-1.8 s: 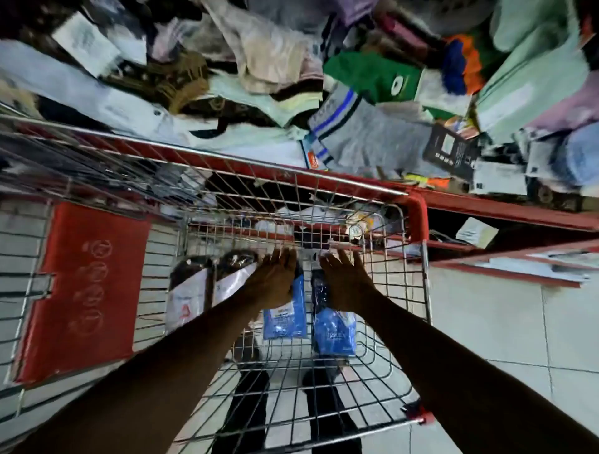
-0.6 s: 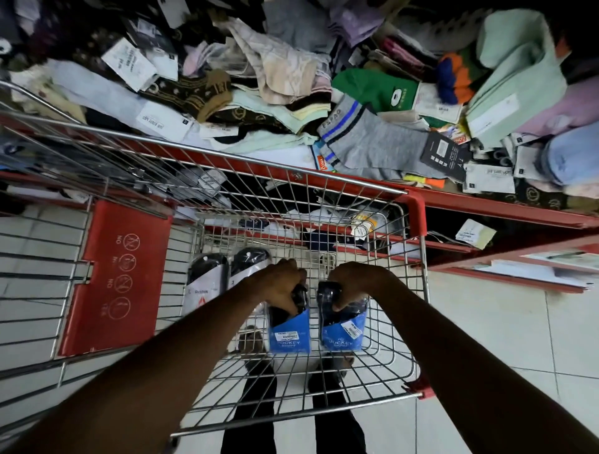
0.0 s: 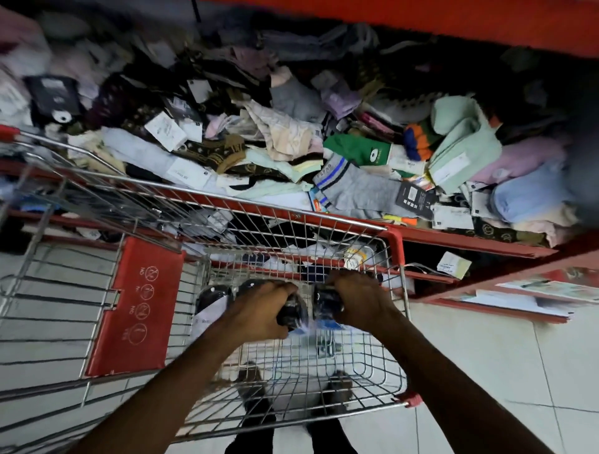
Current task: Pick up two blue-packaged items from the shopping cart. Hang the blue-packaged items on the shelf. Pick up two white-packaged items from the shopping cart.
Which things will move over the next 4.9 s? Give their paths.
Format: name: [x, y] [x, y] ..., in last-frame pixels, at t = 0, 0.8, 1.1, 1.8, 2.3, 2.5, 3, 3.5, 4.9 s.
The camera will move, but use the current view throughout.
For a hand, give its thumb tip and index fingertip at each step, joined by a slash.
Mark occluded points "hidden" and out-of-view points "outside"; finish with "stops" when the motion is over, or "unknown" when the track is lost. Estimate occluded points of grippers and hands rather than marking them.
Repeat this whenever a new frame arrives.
blue Jockey sock pack: [294, 314] outside outside outside outside outside outside stops
blue Jockey sock pack: [327, 307] [505, 7] outside outside outside outside outside stops
white Reebok sock pack: [211, 311] hidden hidden hidden hidden hidden hidden hidden [206, 326]
white Reebok sock pack: [249, 288] hidden hidden hidden hidden hidden hidden hidden [253, 321]
left hand: [290, 331]/[297, 297] outside outside outside outside outside outside [344, 64]/outside [214, 310]/[217, 294]
right hand: [327, 305]/[326, 285] [532, 1]/outside outside outside outside outside outside [396, 47]/outside [239, 310]/[250, 290]

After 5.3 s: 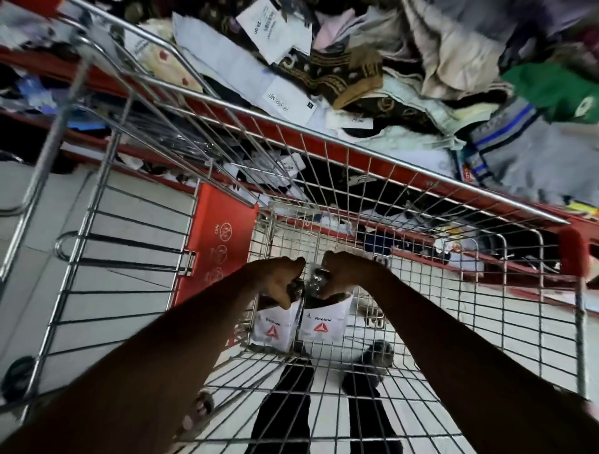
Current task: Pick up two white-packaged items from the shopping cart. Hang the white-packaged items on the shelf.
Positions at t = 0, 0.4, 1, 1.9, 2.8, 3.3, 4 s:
white Reebok sock pack: [277, 318] [288, 303] [480, 36] hidden hidden hidden hidden
white Reebok sock pack: [325, 311] [329, 304] outside hidden hidden hidden hidden
left hand: [285, 307]/[296, 264] [285, 314]/[291, 291] [491, 118]/outside unknown
right hand: [319, 296]/[328, 266] [323, 307]/[333, 288] outside unknown

